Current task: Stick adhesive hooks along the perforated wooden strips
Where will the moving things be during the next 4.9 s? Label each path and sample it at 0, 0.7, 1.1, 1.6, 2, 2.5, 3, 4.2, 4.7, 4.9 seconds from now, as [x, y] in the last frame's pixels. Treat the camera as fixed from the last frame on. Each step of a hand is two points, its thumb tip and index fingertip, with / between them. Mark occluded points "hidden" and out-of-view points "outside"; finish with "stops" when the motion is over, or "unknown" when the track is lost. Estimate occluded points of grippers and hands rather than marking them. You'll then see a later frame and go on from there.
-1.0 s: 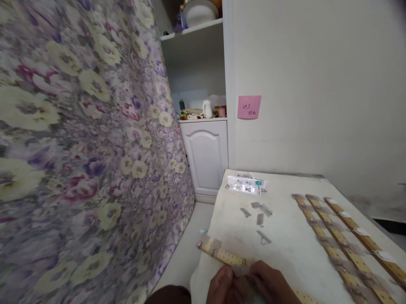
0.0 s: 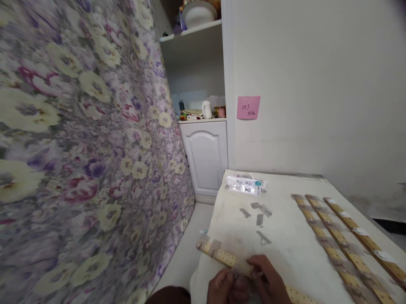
clear adhesive hook: [241, 269] [230, 256] [226, 254] [226, 255] [228, 256] stops
clear adhesive hook: [264, 238] [264, 238] [264, 238] [264, 238] [264, 238] [264, 238] [264, 238] [264, 238] [270, 237] [271, 248]
left hand: [234, 270]/[239, 276] [229, 259]/[231, 271] [227, 256]/[229, 269] [226, 257]/[231, 265] [225, 258]/[231, 265] [225, 258]/[233, 265] [226, 257]/[233, 264] [224, 260]/[226, 272] unknown
right hand: [251, 271]/[247, 265] [236, 254]/[235, 253] [235, 255]/[233, 252] [236, 255]/[234, 253] [236, 255]/[234, 251] [235, 254]/[234, 252] [232, 256]/[234, 253] [270, 241]/[267, 242] [274, 237]/[272, 241] [273, 245]/[274, 250]

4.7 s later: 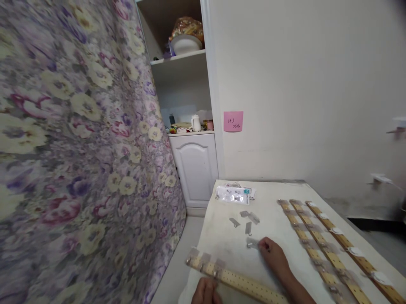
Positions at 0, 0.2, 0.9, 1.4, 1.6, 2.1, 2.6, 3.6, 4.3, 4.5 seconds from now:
clear adhesive hook: [253, 243] [252, 254] [241, 280] [235, 276] [234, 276] [235, 276] [235, 277] [235, 276] [237, 278] [233, 253]
right hand: [262, 245]/[261, 250] [261, 253]/[262, 259] [246, 278]/[247, 281] [242, 270]/[240, 273] [242, 271]/[238, 270] [243, 272]/[239, 270] [239, 276]/[238, 270] [238, 279]/[238, 269] [253, 286]/[250, 274] [263, 301]/[256, 289]

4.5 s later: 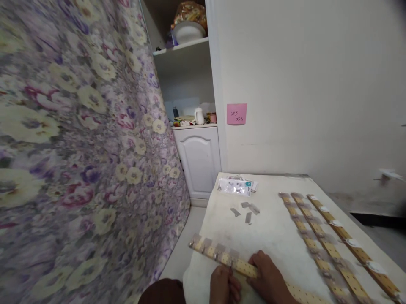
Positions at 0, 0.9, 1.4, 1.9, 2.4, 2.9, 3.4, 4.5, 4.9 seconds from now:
perforated wooden strip: [245, 269] [243, 251] stops
clear adhesive hook: [248, 218] [248, 218] [246, 215] [250, 231] [249, 251] [245, 259] [249, 270] [243, 248] [244, 247]
right hand: [257, 281]/[252, 271] [249, 258]/[248, 250] [250, 217]/[251, 222] [252, 237]/[252, 239] [256, 256]/[252, 256] [250, 261]/[244, 259] [253, 270]/[251, 267] [248, 248]/[246, 244] [252, 248]/[249, 243]

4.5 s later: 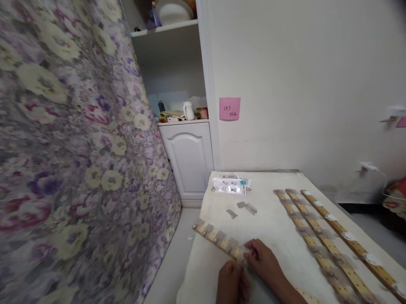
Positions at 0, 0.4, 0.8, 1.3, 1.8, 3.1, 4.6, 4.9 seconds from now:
left hand: [242, 261]/[241, 272] [241, 259]/[245, 266] [242, 259]/[246, 267] [243, 260]/[249, 267] [245, 258]/[249, 268] [227, 261]/[228, 262] [229, 254]/[228, 246] [229, 254]/[229, 247]
right hand: [249, 255]/[247, 250] [253, 253]/[249, 248] [253, 254]/[249, 248] [254, 254]/[249, 247] [251, 256]/[249, 248] [251, 255]/[248, 248] [239, 241]/[239, 245] [240, 242]/[240, 245]

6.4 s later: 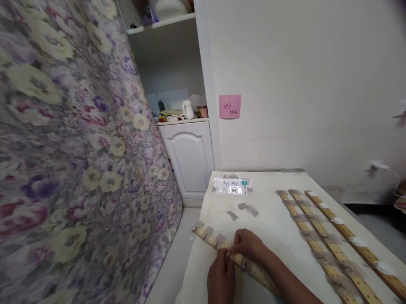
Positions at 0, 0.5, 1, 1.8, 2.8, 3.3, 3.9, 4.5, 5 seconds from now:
clear adhesive hook: [252, 210] [252, 210] [252, 210] [252, 210] [252, 210] [252, 211] [258, 267] [263, 281] [266, 302]
left hand: [230, 259]/[231, 254] [229, 271]/[232, 271] [236, 277]/[239, 270] [239, 272]/[242, 272] unknown
right hand: [234, 252]/[237, 246] [240, 240]/[242, 241] [250, 258]/[249, 254] [250, 259]/[249, 255] [262, 218]/[261, 219] [259, 213]/[258, 217] [267, 277]/[259, 277] [280, 290]/[274, 294] [262, 288]/[263, 289]

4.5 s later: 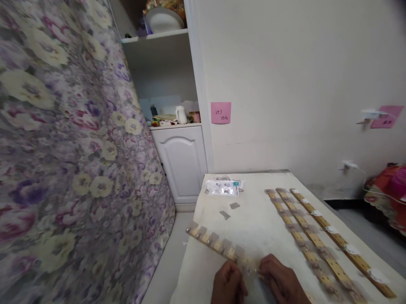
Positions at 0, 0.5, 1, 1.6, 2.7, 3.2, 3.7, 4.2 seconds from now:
clear adhesive hook: [252, 268] [255, 287] [258, 289] [257, 272] [256, 261] stops
left hand: [241, 270]/[240, 280] [246, 275]/[246, 287] [248, 273]/[251, 287] [256, 281]/[254, 287] [255, 268]/[255, 275] [257, 266]/[257, 275] stops
right hand: [267, 275]/[262, 279] [252, 276]/[252, 277] [258, 277]/[263, 280] [260, 264]/[265, 268] [263, 259]/[264, 260] [262, 260]/[264, 261] [263, 261]/[265, 262] [259, 263]/[264, 261]

